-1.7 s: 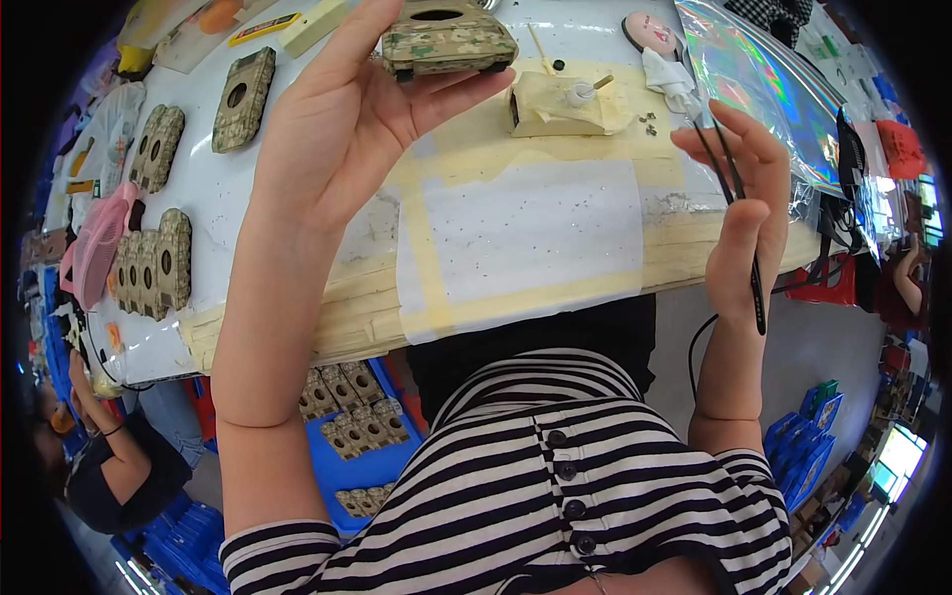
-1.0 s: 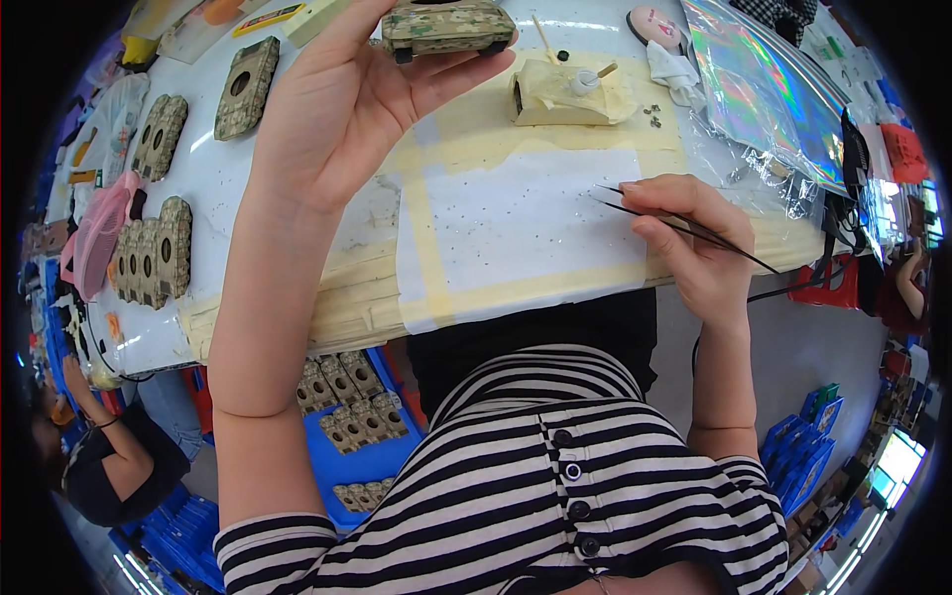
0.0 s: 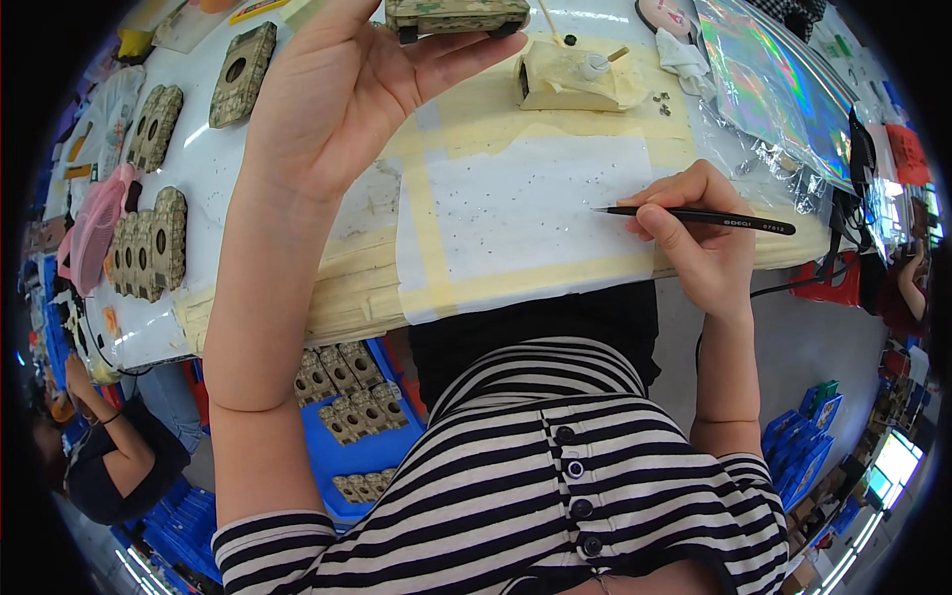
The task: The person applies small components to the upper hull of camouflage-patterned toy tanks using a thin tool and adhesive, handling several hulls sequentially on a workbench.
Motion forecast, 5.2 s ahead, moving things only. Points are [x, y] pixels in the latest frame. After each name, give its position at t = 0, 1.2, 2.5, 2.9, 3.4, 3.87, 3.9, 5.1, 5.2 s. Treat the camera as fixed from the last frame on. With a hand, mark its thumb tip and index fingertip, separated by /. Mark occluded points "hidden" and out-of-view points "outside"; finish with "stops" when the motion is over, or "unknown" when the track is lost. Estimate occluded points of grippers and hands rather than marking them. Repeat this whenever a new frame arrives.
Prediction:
camouflage toy tank hull: [455, 10] hidden [470, 41] [486, 47] [486, 49] [508, 64] [511, 69] [516, 103] [516, 103]
black tweezers: [696, 217] [696, 217] [751, 220] [653, 108] [644, 120] [730, 17] [722, 14] hidden hidden
right hand: [640, 210]/[654, 210] [640, 211]/[653, 210] [638, 161]/[720, 146] [571, 69]/[643, 78] [562, 78]/[636, 98] [726, 9]/outside [720, 3]/outside unknown

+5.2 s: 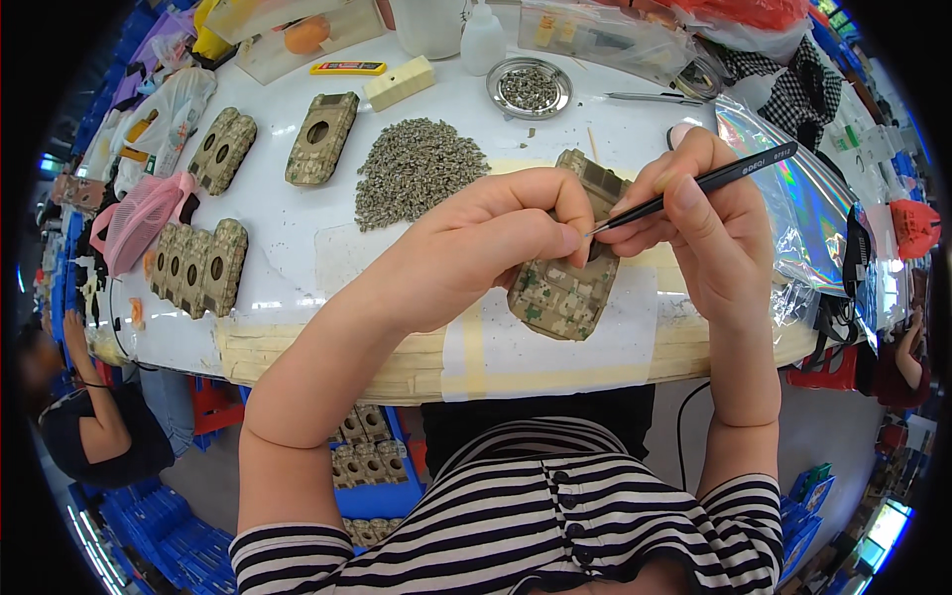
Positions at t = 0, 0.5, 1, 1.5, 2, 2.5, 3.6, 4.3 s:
camouflage toy tank hull: [567, 259] [569, 259] [567, 193] [580, 186] [590, 223] [598, 253] [601, 247] [581, 238]
black tweezers: hidden [692, 184] [723, 234] [723, 216] [758, 227] [755, 242] [738, 230] [723, 254]
left hand: [570, 233]/[572, 255] [565, 232]/[573, 249] [534, 158]/[583, 124] [552, 151]/[583, 120] [567, 211]/[582, 101] [569, 263]/[569, 122] [584, 249]/[576, 115] [577, 202]/[592, 216]

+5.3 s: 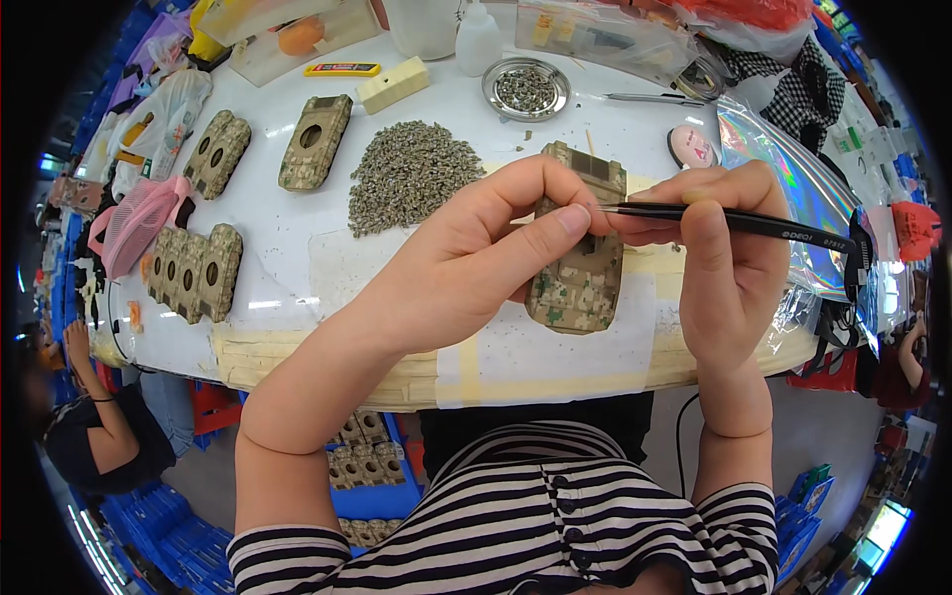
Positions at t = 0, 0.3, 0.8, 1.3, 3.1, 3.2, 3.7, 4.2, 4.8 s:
camouflage toy tank hull: [577, 247] [575, 246] [575, 246] [575, 246] [573, 215] stops
black tweezers: [729, 219] [723, 213] [720, 211] [719, 211] [702, 258] [702, 258] hidden hidden [700, 256]
left hand: [581, 210]/[594, 226] [587, 219]/[599, 226] [585, 221]/[594, 229] [584, 219]/[588, 229] [548, 190]/[580, 138] [551, 188]/[579, 137] unknown
right hand: [706, 206]/[691, 200] [702, 192]/[683, 196] [698, 186]/[679, 194] [694, 187]/[680, 194] [630, 256]/[660, 232] [630, 256]/[660, 232] unknown

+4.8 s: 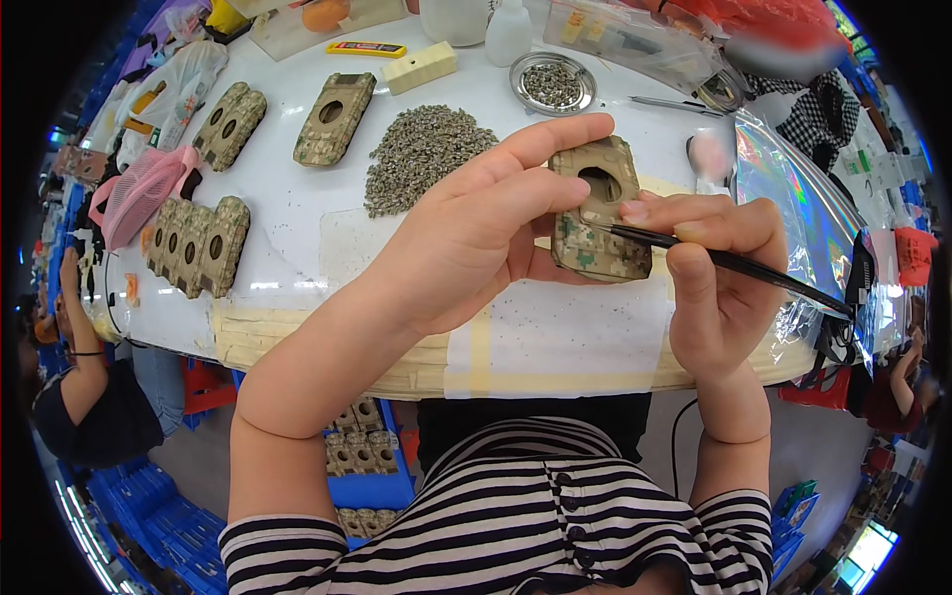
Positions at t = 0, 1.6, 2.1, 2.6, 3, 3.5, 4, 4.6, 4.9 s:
camouflage toy tank hull: [599, 208] [600, 207] [598, 207] [599, 207] [599, 208] [596, 206] [600, 204] [613, 193] [613, 194]
black tweezers: [724, 259] [722, 263] [723, 263] [723, 264] [724, 264] [720, 264] [731, 256] [750, 221] [746, 221]
left hand: [586, 182]/[610, 136] [582, 179]/[607, 134] [582, 180]/[606, 132] [580, 178]/[604, 135] [583, 180]/[606, 133] [581, 179]/[601, 131] [575, 172]/[594, 132] [553, 116]/[603, 116] [570, 120]/[598, 122]

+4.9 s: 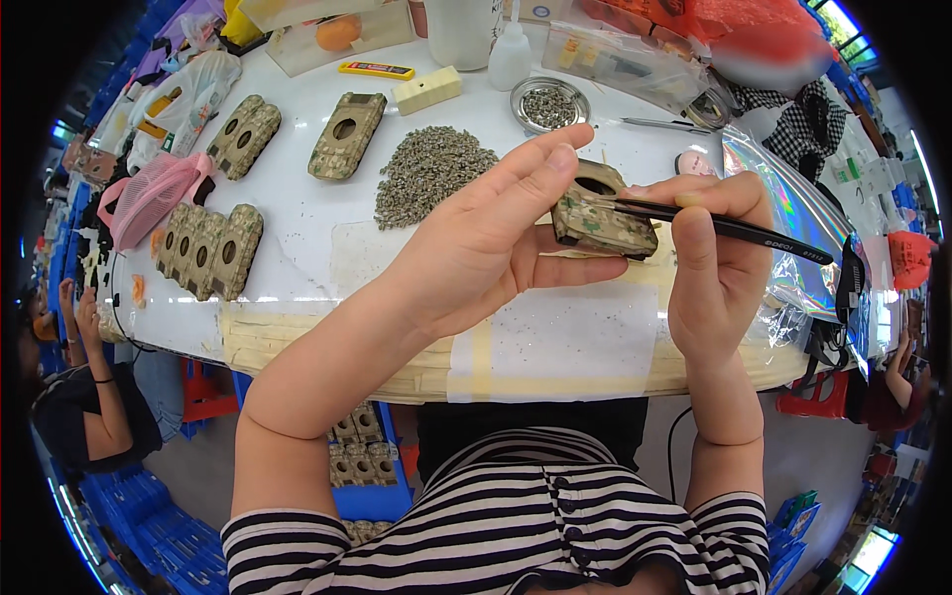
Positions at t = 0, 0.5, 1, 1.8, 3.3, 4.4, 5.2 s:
camouflage toy tank hull: [602, 207] [601, 207] [574, 189] [587, 208] [560, 174] stops
black tweezers: [721, 225] [740, 230] [703, 270] [729, 259] [727, 298] [687, 347] [688, 322]
thin brown glue applicator: hidden hidden [651, 227] [669, 217] [652, 226] stops
left hand: [563, 141]/[589, 143] [573, 149]/[584, 134] [541, 146]/[548, 127] [557, 159]/[571, 142] [529, 132]/[562, 127] [523, 133]/[560, 128] [531, 135]/[562, 128]
right hand: [676, 218]/[686, 203] [715, 215]/[711, 198] [666, 235]/[677, 219] [682, 216]/[681, 209] [682, 256]/[706, 215] [641, 334]/[649, 327] [647, 316]/[648, 316]

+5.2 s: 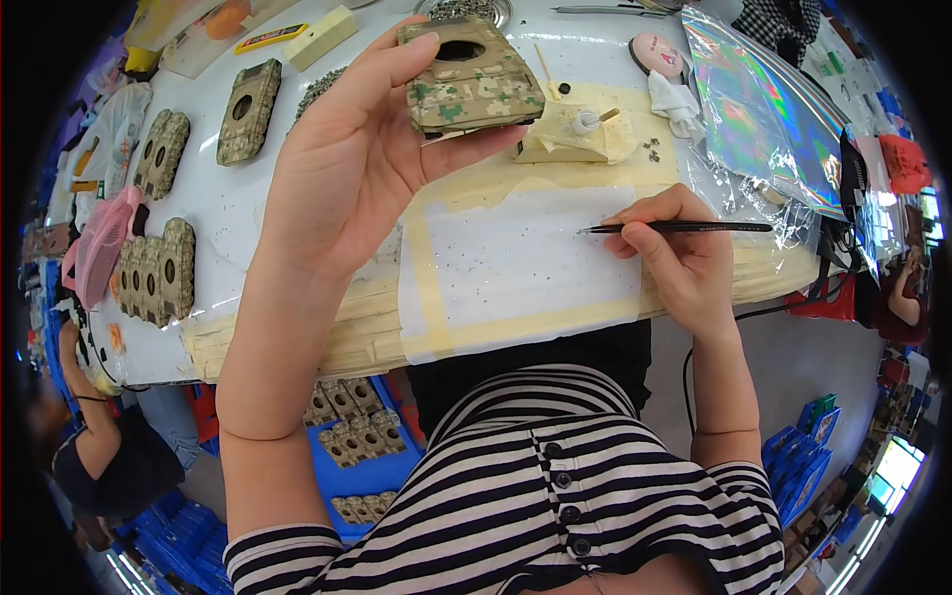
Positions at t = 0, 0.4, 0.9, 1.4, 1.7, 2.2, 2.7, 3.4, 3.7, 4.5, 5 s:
black tweezers: [678, 228] [680, 225] [681, 240] [681, 252] [687, 250] [649, 325] [645, 322] [647, 321] [647, 322] [666, 311] [796, 134]
left hand: [410, 36]/[465, 24] [396, 42]/[462, 28] [396, 41]/[464, 30] [410, 47]/[397, 22] [405, 44]/[434, 8] [406, 40]/[460, 24] [408, 38]/[463, 24] [408, 38]/[464, 24] [408, 37]/[464, 26] [405, 43]/[463, 24] [391, 15]/[430, 3]
right hand: [627, 227]/[628, 226] [630, 225]/[630, 224] [623, 242]/[629, 236] [621, 254]/[629, 242] [628, 248]/[635, 239] [594, 302]/[617, 283] [591, 298]/[614, 279] [592, 297]/[615, 278] [592, 296]/[614, 277] [606, 291]/[630, 276] [742, 123]/[720, 102]

